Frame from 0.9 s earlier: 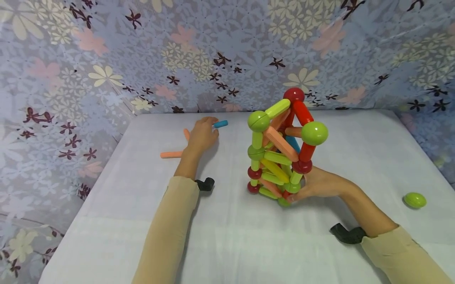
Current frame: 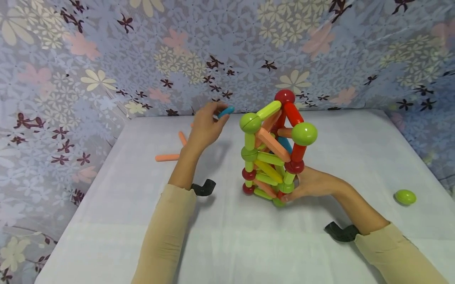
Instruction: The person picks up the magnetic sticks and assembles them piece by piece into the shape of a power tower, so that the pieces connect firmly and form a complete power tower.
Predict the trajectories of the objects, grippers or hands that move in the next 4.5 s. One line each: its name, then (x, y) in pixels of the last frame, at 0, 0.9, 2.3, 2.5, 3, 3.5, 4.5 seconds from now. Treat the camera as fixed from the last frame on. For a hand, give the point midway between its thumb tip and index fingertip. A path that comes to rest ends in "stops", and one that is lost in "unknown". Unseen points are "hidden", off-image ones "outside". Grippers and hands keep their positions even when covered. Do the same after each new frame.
blue magnetic stick: (225, 113) (278, 130) (277, 127) (277, 127) (274, 128) stops
orange magnetic stick: (168, 158) (168, 158) (190, 134) (224, 85) (266, 78) (275, 82) (276, 77)
left hand: (234, 113) (284, 134) (203, 128) (231, 91) (271, 82) (277, 92) (195, 131)

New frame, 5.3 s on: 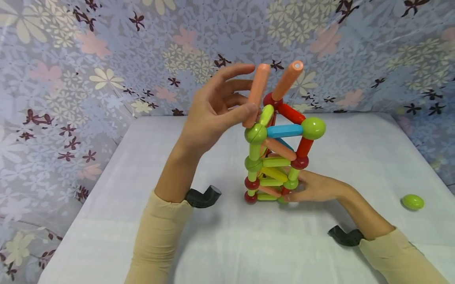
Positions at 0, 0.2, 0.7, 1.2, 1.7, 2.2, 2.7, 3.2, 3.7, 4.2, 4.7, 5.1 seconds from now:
blue magnetic stick: (284, 131) (284, 131) (284, 131) (284, 134) (283, 135) (275, 132) stops
orange magnetic stick: (287, 80) (287, 80) (287, 80) (294, 82) (298, 84) (295, 84) (294, 83) (294, 83) (294, 83) (294, 83) (310, 93) (311, 95)
orange magnetic stick: (256, 95) (271, 93) (271, 95) (274, 97) (276, 94) (270, 92) (270, 92) (270, 92) (270, 92) (270, 92) (283, 91) (285, 90)
orange magnetic stick: hidden hidden hidden (206, 127) (209, 135) (215, 134) (215, 135) (215, 137) (215, 137) (215, 138) (218, 129) (245, 104)
left hand: (255, 90) (267, 93) (241, 98) (217, 130) (219, 135) (226, 132) (226, 134) (226, 135) (226, 136) (226, 136) (229, 127) (251, 97)
right hand: (285, 185) (284, 185) (284, 184) (294, 187) (288, 188) (289, 194) (287, 188) (288, 191) (288, 188) (284, 182) stops

